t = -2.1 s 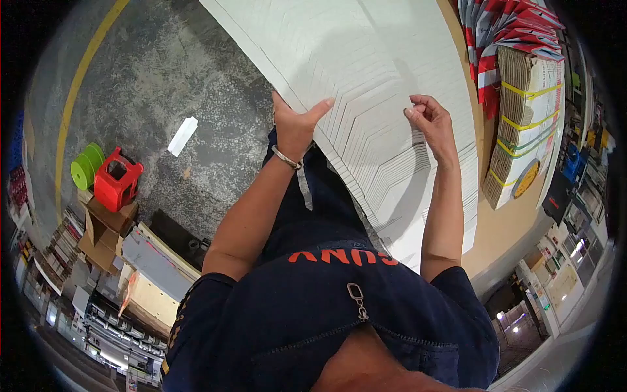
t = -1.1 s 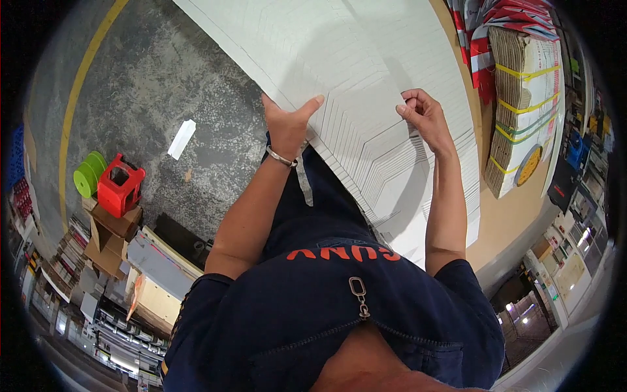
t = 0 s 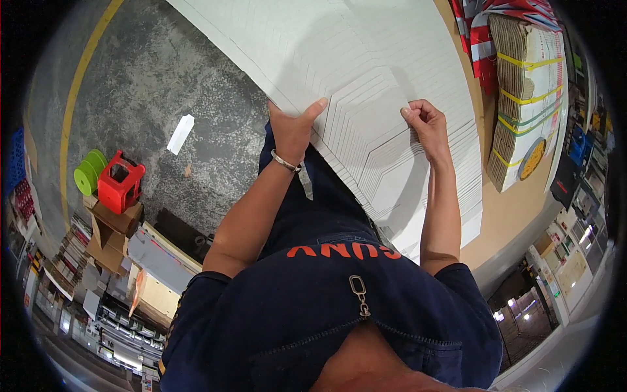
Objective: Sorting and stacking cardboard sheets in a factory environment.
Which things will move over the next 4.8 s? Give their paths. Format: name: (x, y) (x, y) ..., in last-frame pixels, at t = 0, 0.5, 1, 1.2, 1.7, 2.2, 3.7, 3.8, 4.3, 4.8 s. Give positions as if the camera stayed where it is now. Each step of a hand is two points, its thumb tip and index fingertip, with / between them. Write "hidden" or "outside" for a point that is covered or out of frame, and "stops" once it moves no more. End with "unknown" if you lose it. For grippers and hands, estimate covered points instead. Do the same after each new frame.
stack of long white die-cut cardboard sheets: (353, 108) (356, 115) (359, 118) (359, 118) (359, 120) (359, 122) (364, 126) (364, 125) (366, 129) (368, 132)
left hand: (325, 102)/(292, 83) (334, 115)/(296, 93) (335, 118)/(297, 95) (333, 117)/(296, 94) (335, 120)/(301, 97) (331, 117)/(299, 100) (339, 128)/(307, 107) (338, 127)/(307, 107) (345, 133)/(307, 109) (346, 137)/(313, 111)
right hand: (402, 110)/(406, 113) (407, 118)/(410, 115) (411, 123)/(412, 122) (409, 124)/(411, 123) (409, 124)/(411, 119) (408, 125)/(410, 122) (412, 131)/(413, 127) (413, 134)/(413, 128) (414, 138)/(416, 131) (414, 140)/(416, 130)

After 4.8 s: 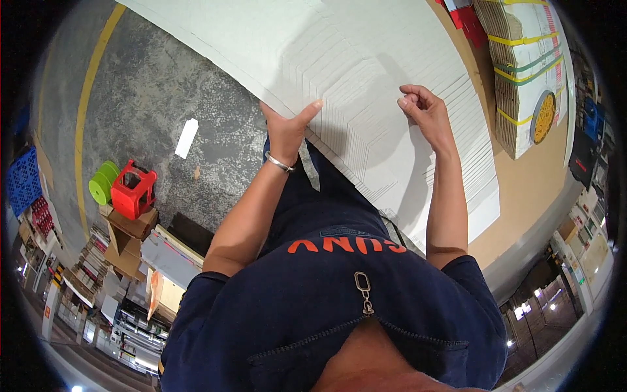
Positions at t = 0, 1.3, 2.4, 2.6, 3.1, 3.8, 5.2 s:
stack of long white die-cut cardboard sheets: (345, 98) (347, 102) (350, 106) (351, 106) (353, 107) (353, 106) (415, 192)
right hand: (398, 101)/(402, 92) (405, 108)/(408, 101) (408, 115)/(412, 103) (408, 116)/(412, 103) (408, 115)/(414, 102) (429, 108)/(427, 101) (436, 222)/(456, 215)

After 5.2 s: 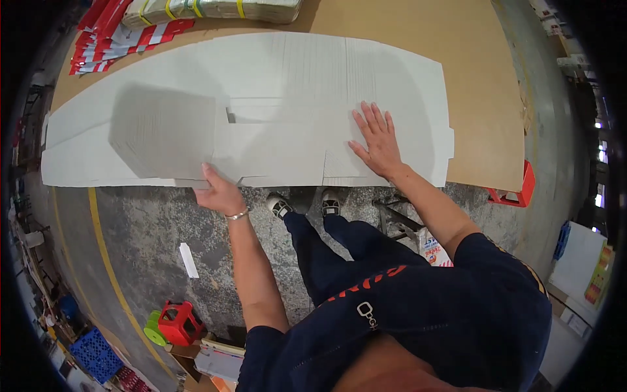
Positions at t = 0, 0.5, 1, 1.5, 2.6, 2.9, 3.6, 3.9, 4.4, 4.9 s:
stack of long white die-cut cardboard sheets: (250, 142) (252, 142) (257, 142) (264, 140) (267, 146) (280, 142) (284, 141) (258, 140) (182, 142) (179, 144)
left hand: (207, 166)/(202, 166) (199, 166)/(196, 163) (203, 165)/(204, 164) (208, 164)/(206, 164) (207, 168)/(206, 167) (208, 164)/(211, 158) (221, 161)/(215, 163) (204, 167)/(202, 162) (168, 181)/(185, 163) (165, 175)/(173, 178)

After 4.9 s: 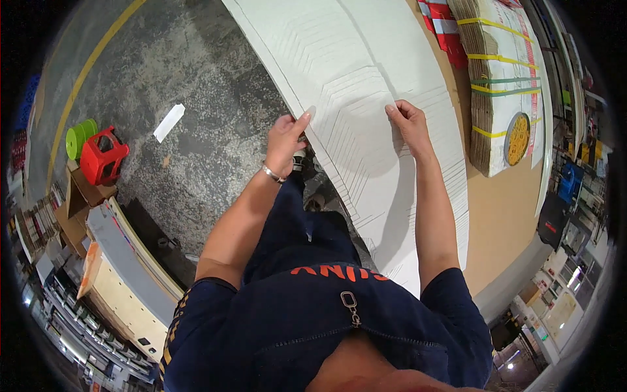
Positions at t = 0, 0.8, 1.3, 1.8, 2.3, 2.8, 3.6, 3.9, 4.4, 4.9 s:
stack of long white die-cut cardboard sheets: (348, 118) (351, 121) (356, 127) (344, 113) (343, 107) (348, 108) (351, 122) (352, 126) (355, 130) (355, 130)
left hand: (307, 116)/(299, 116) (314, 108)/(309, 108) (321, 113)/(312, 113) (317, 109)/(295, 105) (320, 115)/(301, 109) (321, 114)/(299, 104) (324, 116)/(301, 104) (327, 119)/(301, 105) (332, 126)/(306, 110) (333, 128)/(309, 110)
right hand: (388, 107)/(387, 113) (389, 112)/(390, 119) (390, 115)/(394, 121) (390, 116)/(399, 124) (391, 129)/(397, 132) (393, 125)/(396, 124) (393, 131)/(396, 129) (393, 131)/(398, 131) (399, 139)/(402, 133) (396, 136)/(399, 133)

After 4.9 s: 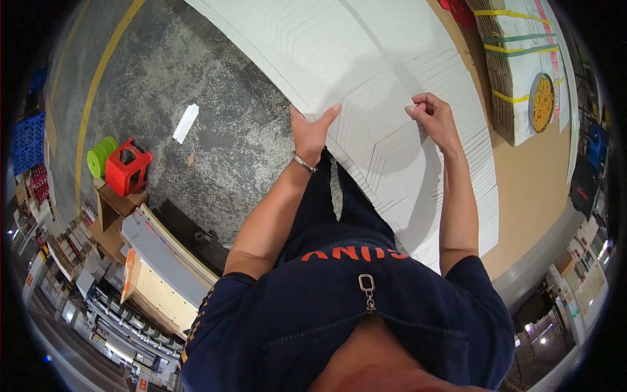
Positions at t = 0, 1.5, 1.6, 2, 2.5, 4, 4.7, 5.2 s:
stack of long white die-cut cardboard sheets: (363, 108) (371, 116) (372, 116) (373, 119) (374, 122) (384, 132) (386, 140) (390, 144)
left hand: (338, 109)/(312, 93) (349, 123)/(322, 100) (351, 126)/(323, 102) (352, 131)/(326, 106) unknown
right hand: (409, 109)/(412, 105) (418, 128)/(421, 118) (418, 129)/(422, 118) (420, 134)/(424, 121) (422, 140)/(428, 123) (428, 148)/(433, 129) (429, 154)/(435, 133) (433, 163)/(439, 141)

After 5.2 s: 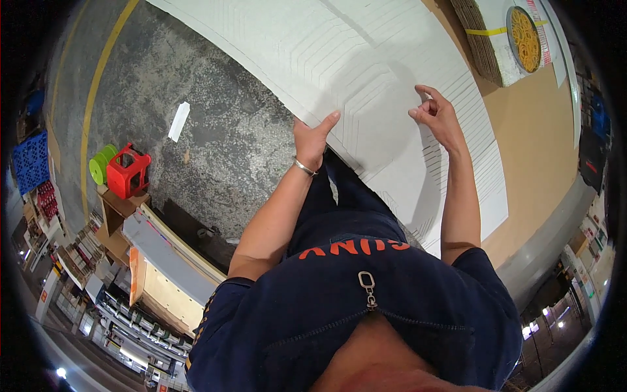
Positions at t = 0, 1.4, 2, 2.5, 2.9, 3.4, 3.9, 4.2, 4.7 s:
stack of long white die-cut cardboard sheets: (355, 94) (357, 100) (358, 100) (361, 102) (363, 99) (357, 99) (406, 154) (403, 155) (401, 156)
left hand: (339, 116)/(317, 101) (346, 122)/(322, 103) (347, 121)/(322, 103) (351, 130)/(330, 112) (350, 131)/(329, 114) (337, 149)/(334, 148) (474, 161)/(477, 148) (491, 167)/(502, 151) (488, 172)/(500, 164)
right hand: (412, 114)/(417, 91) (416, 116)/(419, 108) (417, 118)/(421, 109) (419, 122)/(422, 112) (418, 124)/(421, 115) (430, 125)/(435, 117) (432, 255)/(430, 263) (422, 249)/(414, 247) (421, 249)/(420, 235)

